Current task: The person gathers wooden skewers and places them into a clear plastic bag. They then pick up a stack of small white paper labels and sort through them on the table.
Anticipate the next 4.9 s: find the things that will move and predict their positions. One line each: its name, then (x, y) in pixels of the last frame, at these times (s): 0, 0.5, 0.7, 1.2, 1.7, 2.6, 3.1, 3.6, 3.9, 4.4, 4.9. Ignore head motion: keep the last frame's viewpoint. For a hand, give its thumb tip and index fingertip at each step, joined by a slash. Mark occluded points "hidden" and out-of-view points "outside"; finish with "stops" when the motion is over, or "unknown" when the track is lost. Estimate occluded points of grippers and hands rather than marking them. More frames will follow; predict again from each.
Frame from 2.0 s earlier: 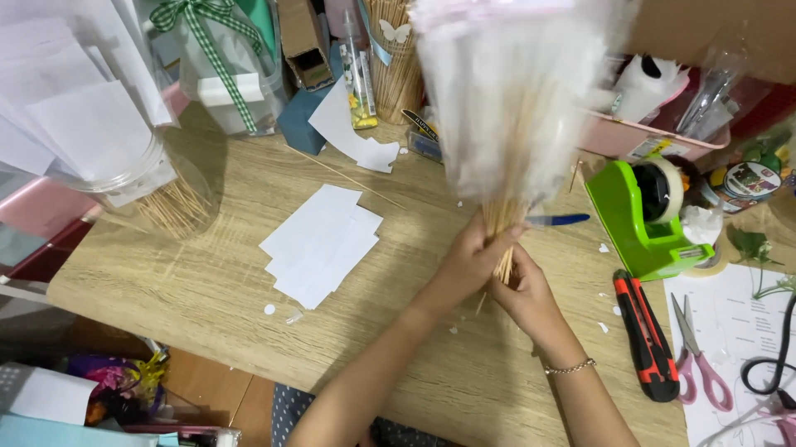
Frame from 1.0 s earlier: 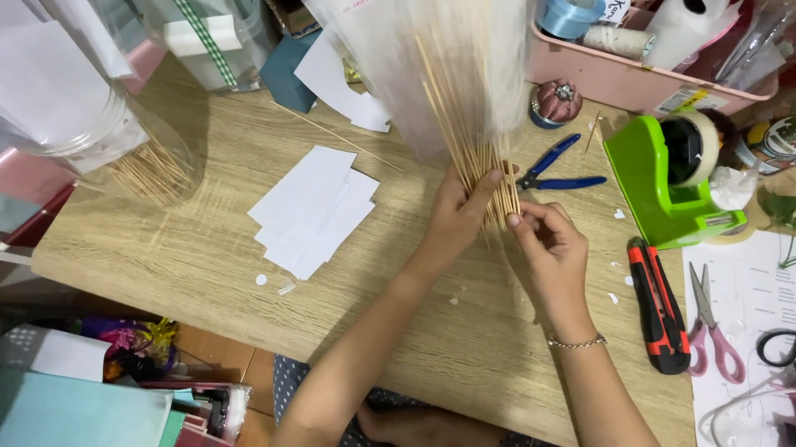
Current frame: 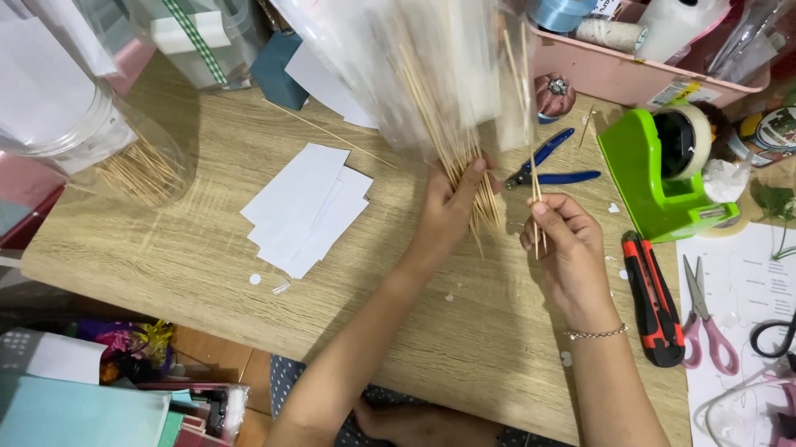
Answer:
bundle of wooden skewers with clear plastic sleeves: (442, 99) (503, 113) (513, 110) (487, 123) (474, 105) (499, 99) (495, 107) (491, 109) (499, 117) (486, 120) (520, 134)
left hand: (479, 157)/(490, 171) (510, 193)/(502, 219) (516, 202)/(513, 231) (507, 189)/(509, 216) (503, 180)/(494, 218) (521, 209)/(494, 220) (515, 188)/(515, 217) (506, 201)/(501, 228) (514, 204)/(500, 213) (510, 199)/(522, 205) (529, 210)/(530, 234)
right hand: (534, 208)/(529, 203) (555, 209)/(558, 197) (554, 210)/(556, 198) (511, 214)/(522, 192) (508, 228)/(504, 220) (485, 243)/(477, 218) (479, 248)/(477, 219) (506, 216)/(505, 218) (510, 218)/(511, 217) (545, 213)/(544, 220) (571, 201)/(569, 201)

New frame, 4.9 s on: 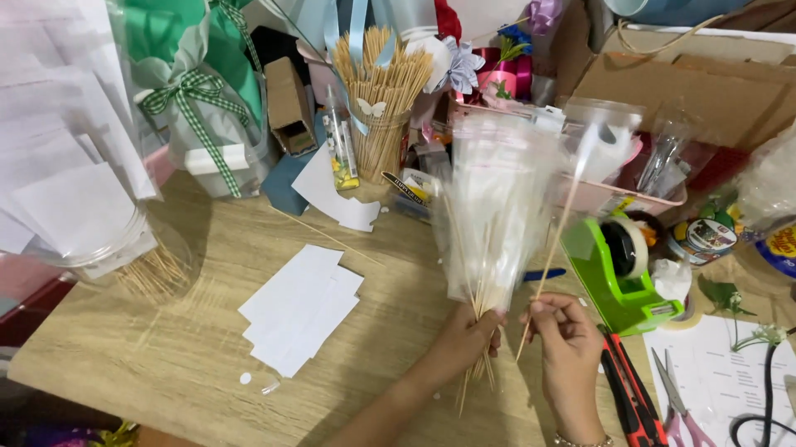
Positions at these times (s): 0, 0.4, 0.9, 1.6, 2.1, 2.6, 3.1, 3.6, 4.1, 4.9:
bundle of wooden skewers with clear plastic sleeves: (488, 242) (490, 239) (477, 236) (466, 238) (468, 240) (463, 237) (464, 236) (468, 242) (462, 238) (450, 236)
left hand: (501, 309)/(504, 331) (504, 307)/(511, 324) (497, 307)/(511, 322) (493, 309)/(516, 314) (493, 298)/(513, 315) (493, 288)/(515, 308) (490, 285)/(502, 293) (501, 291)/(506, 298) (491, 285)/(495, 288) (490, 287)/(481, 272)
right hand: (536, 302)/(535, 302) (521, 302)/(521, 299) (493, 319)/(491, 307) (497, 317)/(493, 307) (501, 315)/(498, 306) (495, 319)/(496, 306) (489, 330)/(493, 307) (497, 324)/(498, 315) (482, 325)/(483, 313) (475, 323)/(477, 301)

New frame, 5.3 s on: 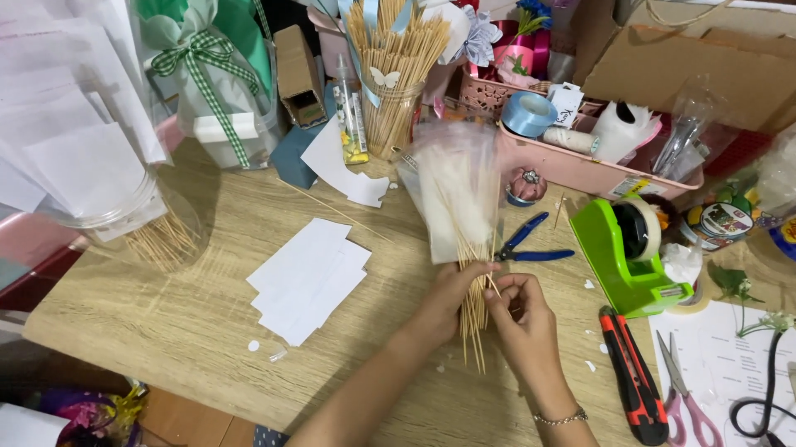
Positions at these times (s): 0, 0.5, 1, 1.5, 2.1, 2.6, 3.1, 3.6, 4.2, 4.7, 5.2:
bundle of wooden skewers with clear plastic sleeves: (460, 214) (464, 220) (465, 222) (473, 226) (468, 198) (471, 188) (466, 170) (413, 167) (431, 177) (438, 180) (440, 181)
left hand: (497, 265)/(498, 261) (501, 273)/(494, 271) (483, 278)/(475, 283) (495, 269)/(497, 281) (498, 259)/(493, 278) (495, 248)/(501, 253) (446, 222)/(446, 214) (433, 230)/(420, 194) (422, 225)/(402, 193) (430, 228)/(431, 205) (432, 238)/(437, 203)
right hand: (489, 293)/(494, 285) (503, 283)/(496, 287) (525, 284)/(528, 278) (503, 292)/(504, 285) (466, 313)/(471, 292) (468, 297)/(470, 295) (452, 274)/(449, 287) (408, 260)/(409, 248) (439, 262)/(447, 244) (431, 266)/(436, 246) (466, 257)/(474, 246)

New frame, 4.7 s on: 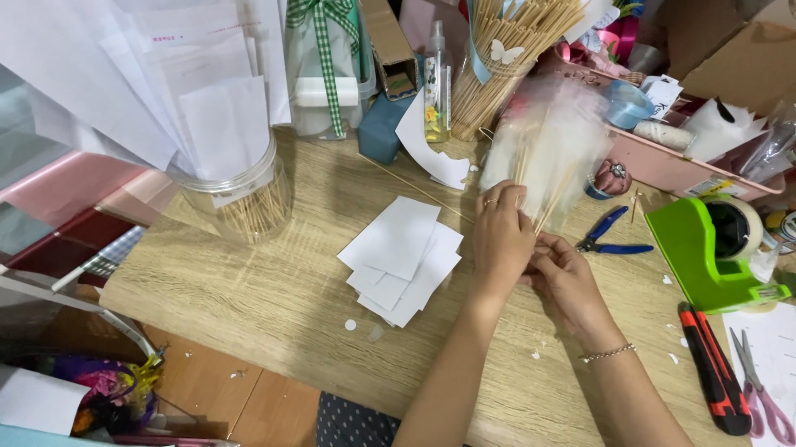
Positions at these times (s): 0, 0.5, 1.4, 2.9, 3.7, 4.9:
bundle of wooden skewers with clear plastic sleeves: (541, 168) (543, 169) (541, 169) (530, 155) (527, 162) (527, 162)
stack of white paper labels: (400, 260) (400, 260) (400, 260) (400, 260) (398, 252) (393, 286)
left hand: (520, 216)/(524, 193) (523, 227)/(531, 191) (516, 211)/(518, 178) (536, 196)/(515, 173) (276, 252)/(266, 241) (255, 259)/(240, 253)
right hand: (524, 254)/(525, 234) (560, 248)/(565, 237) (534, 240)/(541, 230) (509, 208)/(505, 208) (453, 292)/(409, 234) (426, 311)/(393, 258)

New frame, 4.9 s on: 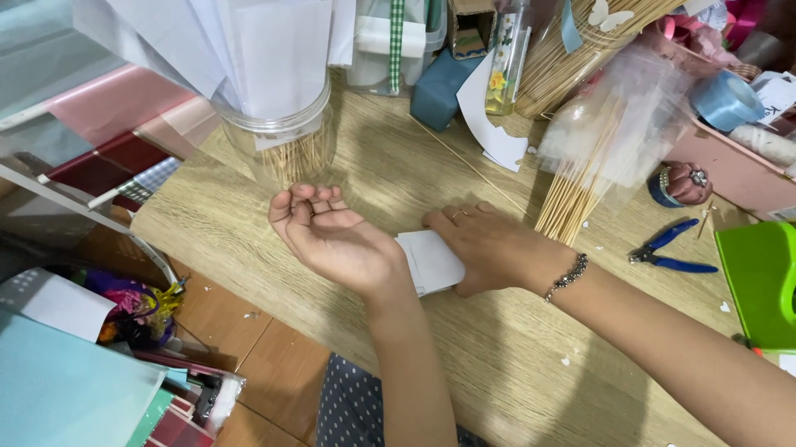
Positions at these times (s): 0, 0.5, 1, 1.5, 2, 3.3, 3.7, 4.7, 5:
stack of white paper labels: (429, 261) (431, 260) (661, 266) (714, 358) (703, 342) (674, 297) (655, 287) (634, 281) (637, 289)
left hand: (298, 209)/(283, 201) (299, 208)/(283, 199) (296, 204)/(285, 196) (535, 207)/(550, 172) (787, 433)/outside (733, 342)/(707, 300) (711, 292)/(673, 288) (713, 291)/(662, 278) (702, 294)/(653, 285)
right hand: (463, 294)/(436, 232) (461, 302)/(439, 236) (622, 307)/(610, 222) (656, 359)/(709, 319) (681, 354)/(725, 318) (636, 333)/(696, 291) (670, 320)/(706, 296) (684, 320)/(692, 319) (666, 317)/(678, 327)

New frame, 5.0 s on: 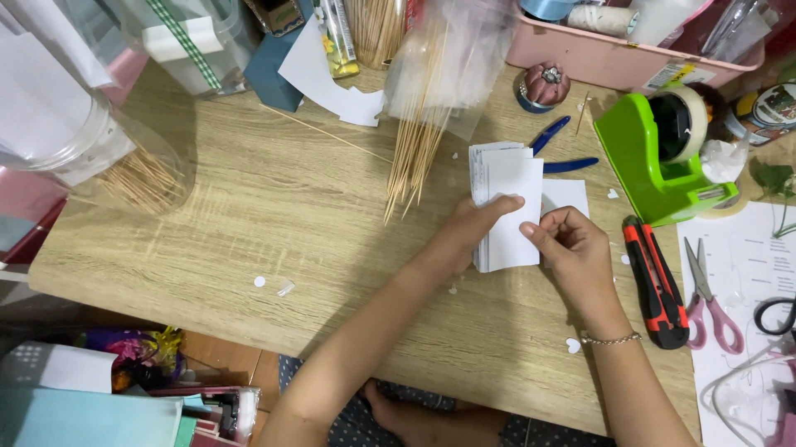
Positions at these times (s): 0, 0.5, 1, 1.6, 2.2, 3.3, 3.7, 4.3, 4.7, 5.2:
stack of white paper labels: (505, 206) (498, 200) (493, 191) (505, 206) (491, 190) (500, 204) (501, 204) (483, 187) (504, 202) (516, 211)
single white paper label: hidden (551, 205) (575, 195) (560, 212) (566, 265) (566, 265) (566, 265) (566, 265) (566, 265) hidden
single white paper label: hidden hidden hidden hidden hidden (551, 215) (554, 217) (543, 192) (584, 209) (582, 205)
left hand: (530, 194)/(516, 198) (526, 186)/(511, 188) (504, 183)/(497, 174) (519, 199)/(521, 183) (505, 184)/(494, 174) (526, 200)/(527, 180) (525, 204)/(526, 180) (500, 184)/(495, 164) (515, 193)/(509, 182) (527, 204)/(528, 185)
right hand: (522, 226)/(538, 232) (550, 211)/(547, 216) (588, 207)/(598, 203) (583, 209)/(581, 196) (569, 215)/(570, 214) (575, 215)/(574, 218) (576, 214)/(575, 216) (590, 211)/(574, 214) (590, 210)/(591, 217) (552, 221)/(560, 225)

